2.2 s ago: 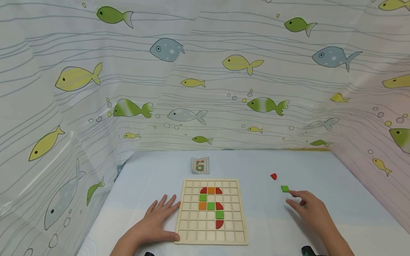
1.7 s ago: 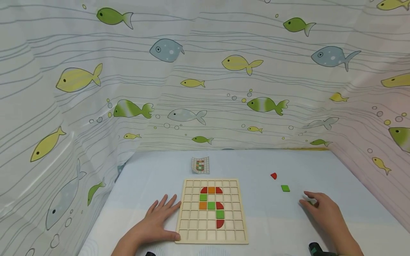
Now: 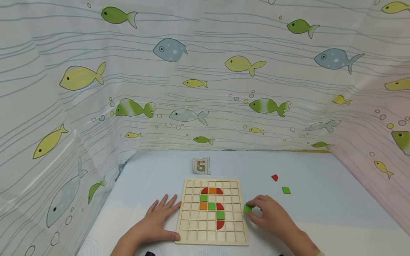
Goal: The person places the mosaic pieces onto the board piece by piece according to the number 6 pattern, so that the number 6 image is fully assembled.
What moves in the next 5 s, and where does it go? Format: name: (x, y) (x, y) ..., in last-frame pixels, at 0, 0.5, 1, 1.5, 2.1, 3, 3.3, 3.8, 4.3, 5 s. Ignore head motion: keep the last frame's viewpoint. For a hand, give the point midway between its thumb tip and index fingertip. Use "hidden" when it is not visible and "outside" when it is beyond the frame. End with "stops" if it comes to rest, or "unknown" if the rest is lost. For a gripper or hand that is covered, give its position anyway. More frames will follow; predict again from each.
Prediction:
green square mosaic tile: (248, 208) (223, 218) (213, 224) stops
right hand: (242, 213) (217, 223) (206, 229) (204, 230) (203, 230) (231, 207) (245, 197) (264, 182) (272, 180) (269, 183)

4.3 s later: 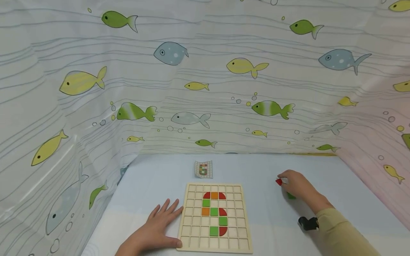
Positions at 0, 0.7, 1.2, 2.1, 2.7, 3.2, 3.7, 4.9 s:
red quarter-circle mosaic tile: (279, 181) (277, 183) (274, 184) (246, 196) (224, 211) (209, 221) (205, 228) (205, 231)
right hand: (276, 184) (273, 187) (270, 188) (242, 201) (220, 215) (206, 227) (200, 235) (207, 229)

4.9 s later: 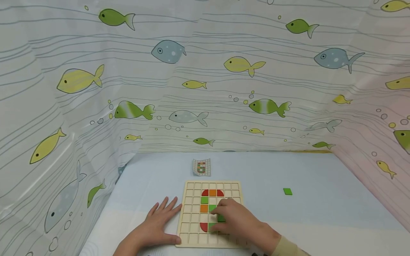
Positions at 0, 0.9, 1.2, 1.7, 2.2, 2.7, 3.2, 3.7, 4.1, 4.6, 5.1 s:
green square mosaic tile: (288, 191) (288, 191) (288, 191) (288, 191) (289, 191) (287, 191) (286, 193) (287, 194) (286, 195) (284, 195) (265, 195)
right hand: (206, 225) (241, 206) (251, 203) (269, 198) (283, 193) (283, 194) (282, 195) (281, 196) (281, 196) (279, 197) (259, 199)

